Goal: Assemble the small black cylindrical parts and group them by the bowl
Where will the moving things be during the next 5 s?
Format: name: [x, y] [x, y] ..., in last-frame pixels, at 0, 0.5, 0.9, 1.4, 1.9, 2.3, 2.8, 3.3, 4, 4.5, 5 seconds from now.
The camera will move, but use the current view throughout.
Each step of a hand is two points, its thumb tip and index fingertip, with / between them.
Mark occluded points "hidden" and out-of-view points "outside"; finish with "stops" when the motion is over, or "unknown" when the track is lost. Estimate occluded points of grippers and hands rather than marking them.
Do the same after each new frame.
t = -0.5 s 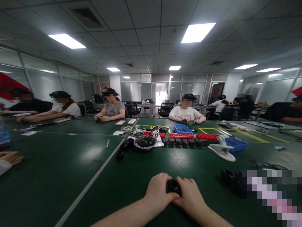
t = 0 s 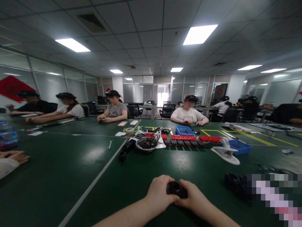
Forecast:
right hand: [177, 200]/[179, 193] [182, 205]/[176, 193] [175, 197]/[177, 189] [177, 202]/[180, 194] [181, 205]/[178, 195] [176, 204]/[179, 190] [184, 205]/[175, 191] [173, 200]/[177, 189] [174, 198]/[177, 188] [176, 203]/[177, 191] unknown

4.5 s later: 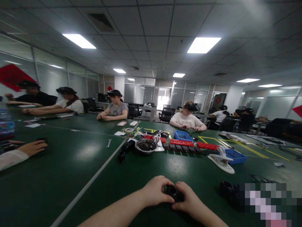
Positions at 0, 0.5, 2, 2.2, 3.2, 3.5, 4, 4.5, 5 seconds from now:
left hand: [174, 204]/[174, 188] [175, 200]/[174, 185] [171, 199]/[170, 186] [170, 202]/[173, 187] [172, 205]/[175, 189] [173, 202]/[168, 190] [154, 171]/[156, 169] [159, 175]/[155, 164] [157, 171]/[158, 166]

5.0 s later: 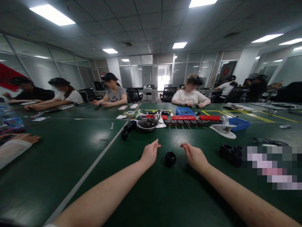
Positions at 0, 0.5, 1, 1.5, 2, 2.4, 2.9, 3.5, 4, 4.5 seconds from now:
left hand: [158, 143]/[160, 138] [163, 138]/[164, 142] [172, 161]/[173, 148] [173, 159]/[168, 150] [171, 160]/[171, 151] [171, 160]/[170, 151] [172, 161]/[168, 153] [171, 160]/[168, 152] [170, 158]/[172, 148] [171, 160]/[169, 150]
right hand: [184, 146]/[180, 148] [180, 141]/[185, 149] [178, 164]/[170, 152] [168, 163]/[172, 155] [172, 164]/[172, 156] [171, 167]/[169, 153] [169, 165]/[172, 156] [170, 164]/[172, 156] [173, 167]/[168, 153] [168, 162]/[172, 155]

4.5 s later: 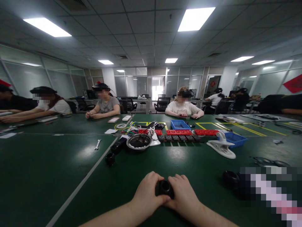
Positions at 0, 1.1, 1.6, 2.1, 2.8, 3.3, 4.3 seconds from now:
right hand: [163, 202]/[168, 189] [169, 215]/[165, 191] [162, 209]/[167, 190] [170, 207]/[170, 194] [172, 206]/[169, 191] [167, 210]/[165, 187] [170, 207]/[168, 191]

